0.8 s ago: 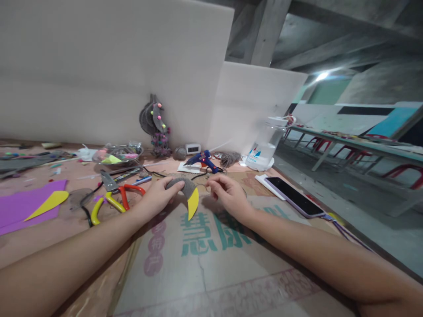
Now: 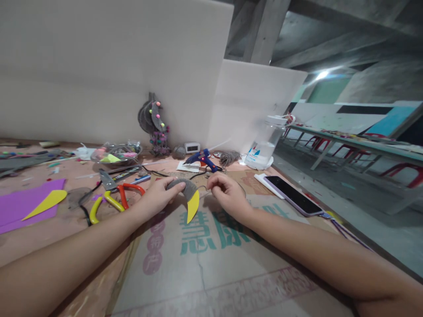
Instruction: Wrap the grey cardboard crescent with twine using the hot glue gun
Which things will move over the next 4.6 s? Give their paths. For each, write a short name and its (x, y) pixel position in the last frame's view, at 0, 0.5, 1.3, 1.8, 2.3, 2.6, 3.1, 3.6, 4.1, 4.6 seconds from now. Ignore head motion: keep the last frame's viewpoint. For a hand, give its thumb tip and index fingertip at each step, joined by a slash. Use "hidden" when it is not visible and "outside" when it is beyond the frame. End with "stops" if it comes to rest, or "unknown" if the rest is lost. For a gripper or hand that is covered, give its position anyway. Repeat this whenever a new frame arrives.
grey and yellow cardboard crescent: (190, 191) (190, 191) (192, 194) (193, 197) (192, 191) (192, 189) (191, 186) (186, 183) (185, 185) (185, 188)
strand of grey twine: (204, 188) (202, 187) (201, 190) (201, 190) (206, 183) (239, 185) (239, 185) hidden hidden hidden
left hand: (186, 184)/(184, 190) (186, 185)/(183, 190) (187, 187)/(186, 190) (189, 192)/(187, 195) (186, 184)/(182, 192) (185, 183)/(185, 186) stops
right hand: (216, 187)/(209, 190) (208, 184)/(203, 182) (203, 189)/(201, 193) (202, 188)/(202, 193) (210, 179)/(209, 177) (197, 197)/(198, 196) (205, 192)/(202, 192) (210, 180)/(211, 173) (210, 177)/(206, 181) (218, 166)/(213, 168)

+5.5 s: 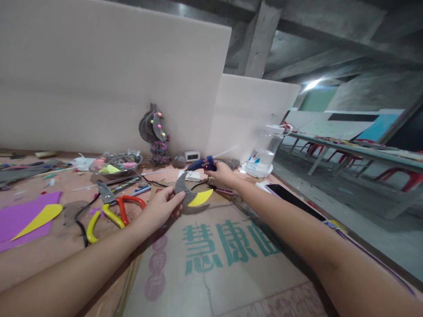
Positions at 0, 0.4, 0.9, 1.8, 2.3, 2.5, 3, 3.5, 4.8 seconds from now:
blue hot glue gun: (204, 164) (227, 171) (220, 202) (217, 205) (217, 206) (217, 206) (218, 205) (218, 204) (221, 198)
right hand: (205, 172)/(206, 169) (221, 178)/(218, 179) (214, 210)/(217, 208) (212, 213)/(212, 206) unknown

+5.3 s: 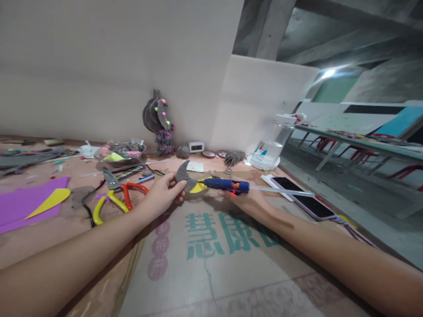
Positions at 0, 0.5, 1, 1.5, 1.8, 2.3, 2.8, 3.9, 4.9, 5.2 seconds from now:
grey and yellow cardboard crescent: (188, 183) (189, 182) (191, 183) (189, 182) (186, 178) (190, 187) (193, 188) (194, 191) stops
blue hot glue gun: (226, 185) (238, 161) (218, 140) (209, 154) stops
strand of grey twine: hidden hidden (245, 189) (245, 189) (225, 195) (191, 206) (204, 189) stops
left hand: (189, 181)/(187, 184) (190, 180)/(187, 184) (191, 180)/(188, 185) (190, 179)/(186, 183) (186, 177)/(183, 181) (188, 185)/(187, 174) (198, 203)/(196, 189) (198, 200)/(192, 193) (189, 189)/(193, 189) (189, 190)/(193, 190)
right hand: (219, 190)/(221, 188) (231, 168)/(231, 173) (217, 148)/(216, 150) (210, 156)/(212, 157) (217, 164)/(216, 167) (196, 208)/(192, 210) (206, 188)/(202, 191) (208, 190)/(202, 192) (207, 191)/(205, 194) (206, 191)/(205, 193)

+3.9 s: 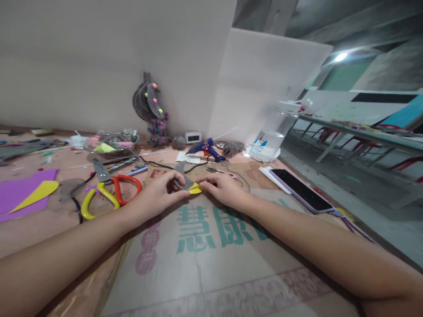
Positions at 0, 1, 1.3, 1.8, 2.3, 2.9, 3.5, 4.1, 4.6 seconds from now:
left hand: (191, 193)/(185, 186) (181, 182)/(186, 182) (182, 183)/(187, 183) (187, 184)/(186, 178) (190, 190)/(185, 180) (188, 189)/(186, 184) (180, 178)/(185, 180) (186, 188)/(188, 178) (185, 189)/(189, 181)
right hand: (202, 183)/(196, 185) (201, 184)/(199, 187) (200, 183)/(199, 186) (202, 176)/(197, 174) (195, 196)/(197, 191) (198, 191)/(200, 193) (203, 178)/(203, 173) (202, 182)/(201, 185) (202, 180)/(201, 184)

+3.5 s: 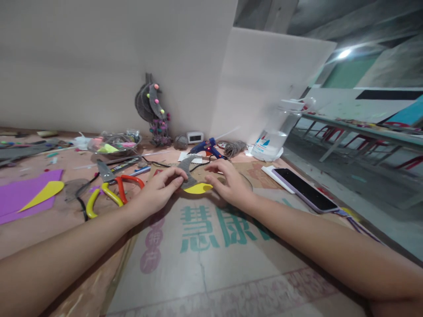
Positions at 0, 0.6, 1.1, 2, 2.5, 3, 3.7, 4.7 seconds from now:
grey and yellow cardboard crescent: (188, 182) (189, 183) (191, 184) (189, 181) (189, 175) (186, 178) (180, 173) (181, 172)
left hand: (183, 178)/(187, 180) (189, 188)/(190, 178) (188, 189)/(192, 181) (189, 187)/(192, 175) (183, 172)/(181, 160) (187, 177)/(187, 175) (184, 172)/(178, 179) (182, 171)/(180, 178)
right hand: (206, 178)/(205, 173) (204, 181)/(204, 185) (205, 180)/(203, 183) (204, 182)/(203, 185) (207, 177)/(206, 180) (205, 180)/(204, 184) (212, 172)/(203, 173) (205, 156)/(208, 151)

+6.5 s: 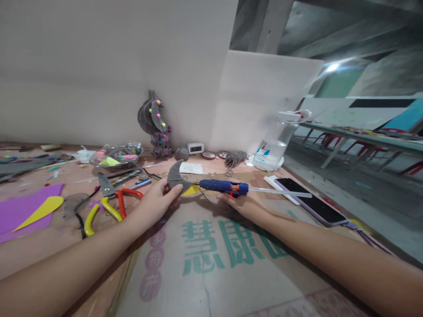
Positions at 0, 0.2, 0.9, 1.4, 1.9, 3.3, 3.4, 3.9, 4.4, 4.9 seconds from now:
grey and yellow cardboard crescent: (180, 184) (180, 184) (180, 185) (180, 185) (181, 185) (185, 187) (185, 187) (183, 187) (183, 185) (186, 191)
blue hot glue gun: hidden (224, 188) (223, 187) (223, 187) (227, 180) (206, 157) stops
strand of grey twine: (208, 198) (208, 198) (208, 198) (208, 198) (208, 198) (208, 198) (208, 198) (208, 198) (207, 193) (209, 189)
left hand: (185, 186)/(179, 192) (184, 186)/(180, 191) (185, 186)/(180, 191) (184, 186)/(180, 191) (185, 186)/(181, 191) (189, 192)/(190, 189) (190, 193)/(191, 190) (188, 189)/(186, 193) (188, 186)/(185, 190) (190, 193)/(187, 198)

